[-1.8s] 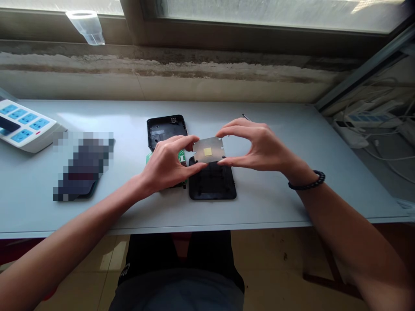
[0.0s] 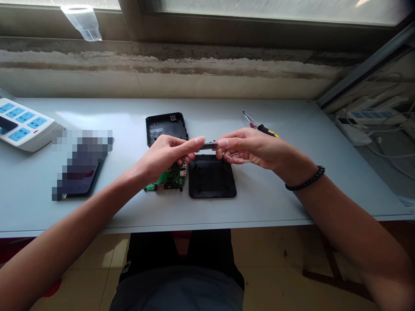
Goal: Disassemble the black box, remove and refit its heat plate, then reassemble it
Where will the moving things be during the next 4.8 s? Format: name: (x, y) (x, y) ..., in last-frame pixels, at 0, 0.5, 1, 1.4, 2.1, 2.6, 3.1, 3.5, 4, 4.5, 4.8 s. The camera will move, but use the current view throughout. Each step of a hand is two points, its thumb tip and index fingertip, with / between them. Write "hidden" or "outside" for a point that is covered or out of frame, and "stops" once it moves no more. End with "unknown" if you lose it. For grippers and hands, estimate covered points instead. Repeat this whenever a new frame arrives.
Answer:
metal heat plate with yellow pad: (209, 146) (209, 151) (208, 149) (208, 151) (208, 147) (212, 136) (216, 130) (208, 138) (206, 137) (211, 140) (223, 125)
left hand: (210, 142)/(192, 162) (206, 169)/(200, 148) (204, 163)/(202, 140) (208, 164)/(207, 142) (206, 161)/(203, 137) (198, 147)/(196, 128) (193, 144)/(195, 136) (201, 132)/(194, 154) (198, 139)/(195, 150) (204, 142)/(197, 155) (210, 197)/(211, 145)
right hand: (214, 148)/(220, 159) (219, 163)/(217, 144) (219, 155)/(217, 142) (219, 151)/(215, 140) (220, 151)/(217, 139) (221, 143)/(223, 130) (221, 142)/(230, 136) (217, 151)/(223, 142) (214, 153)/(211, 127) (218, 149)/(218, 138) (227, 137)/(229, 124)

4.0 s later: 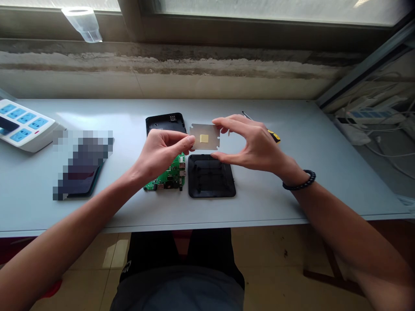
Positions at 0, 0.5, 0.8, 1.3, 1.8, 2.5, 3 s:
metal heat plate with yellow pad: (205, 136) (210, 140) (222, 125) (228, 116) (247, 99) (226, 146) (215, 164)
black ribbed box lid: (211, 175) (211, 175) (211, 175) (213, 178) (206, 144) (210, 120) (209, 125)
left hand: (198, 139)/(195, 150) (203, 142)/(197, 155) (209, 196)/(210, 145) (199, 198)/(208, 159) (193, 166)/(193, 133) (204, 134)/(204, 110) (200, 140)/(200, 117)
right hand: (213, 153)/(210, 127) (218, 149)/(218, 138) (226, 137)/(228, 124) (231, 131)/(237, 118) (245, 122)/(253, 112) (235, 161)/(232, 144) (227, 171)/(227, 161)

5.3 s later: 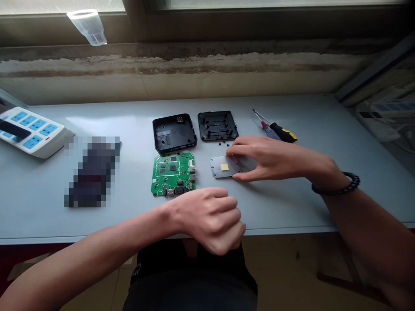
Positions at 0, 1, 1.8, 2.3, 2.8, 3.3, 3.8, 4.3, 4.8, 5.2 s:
left hand: (240, 217)/(217, 229) (221, 176)/(218, 172) (221, 178)/(217, 171) (214, 147)/(207, 159) (189, 140)/(190, 144) (184, 143)/(190, 152) (177, 146)/(190, 151) (172, 148)/(187, 155) (172, 149)/(191, 150) (174, 148)/(192, 151)
right hand: (233, 177)/(235, 166) (234, 177)/(239, 168) (235, 177)/(236, 168) (235, 179)/(238, 169) (241, 133)/(238, 141) (235, 134)/(231, 131) (232, 133)/(228, 135) stops

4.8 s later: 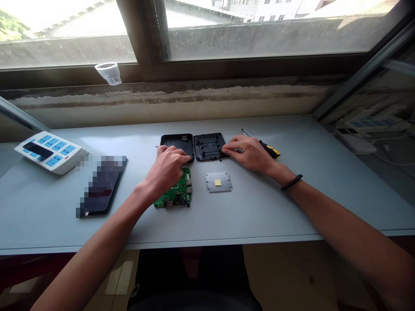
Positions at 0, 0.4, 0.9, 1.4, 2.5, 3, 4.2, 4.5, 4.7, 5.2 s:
left hand: (173, 165)/(190, 165) (174, 164)/(190, 166) (187, 161)/(191, 163) (190, 148)/(186, 164) (187, 150)/(173, 175) (190, 153)/(175, 176) (195, 160)/(174, 179) (199, 164)/(180, 182) (197, 161)/(179, 180) (196, 175)/(180, 188)
right hand: (224, 150)/(222, 152) (223, 150)/(221, 153) (224, 147)/(221, 148) (228, 141)/(227, 146) (229, 144)/(230, 151) (223, 153)/(225, 160) (227, 153)/(228, 158) (223, 161)/(225, 165) (221, 167)/(223, 169) (221, 170)/(222, 172)

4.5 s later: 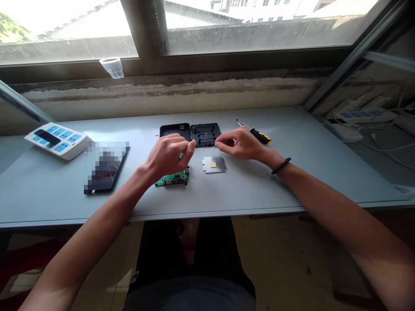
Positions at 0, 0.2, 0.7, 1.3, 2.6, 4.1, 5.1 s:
left hand: (194, 143)/(177, 159) (192, 141)/(177, 158) (193, 158)/(177, 169) (191, 158)/(179, 168) (190, 161)/(181, 168) (190, 155)/(180, 166) (194, 147)/(182, 162)
right hand: (217, 145)/(220, 150) (215, 150)/(217, 153) (215, 153)/(217, 157) (214, 154)/(218, 158) (214, 154)/(217, 159) (214, 154)/(217, 159) (215, 151)/(219, 157)

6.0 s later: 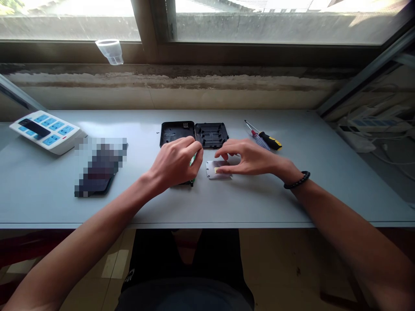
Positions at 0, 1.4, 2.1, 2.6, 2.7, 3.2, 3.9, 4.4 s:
metal heat plate with yellow pad: (219, 169) (219, 169) (221, 169) (225, 158) (230, 151) (251, 120) (248, 124) (252, 122)
left hand: (199, 150)/(197, 157) (195, 144)/(196, 151) (197, 148)/(197, 156) (200, 150)/(202, 153) (200, 149)/(203, 152) (205, 144)/(208, 148) (196, 144)/(200, 153) (193, 136)/(199, 144)
right hand: (217, 172)/(218, 163) (218, 180)/(220, 169) (219, 179)/(222, 165) (223, 166)/(220, 159) (225, 157)/(224, 151) (246, 123)/(257, 121) (244, 128)/(262, 127) (247, 124)/(263, 125)

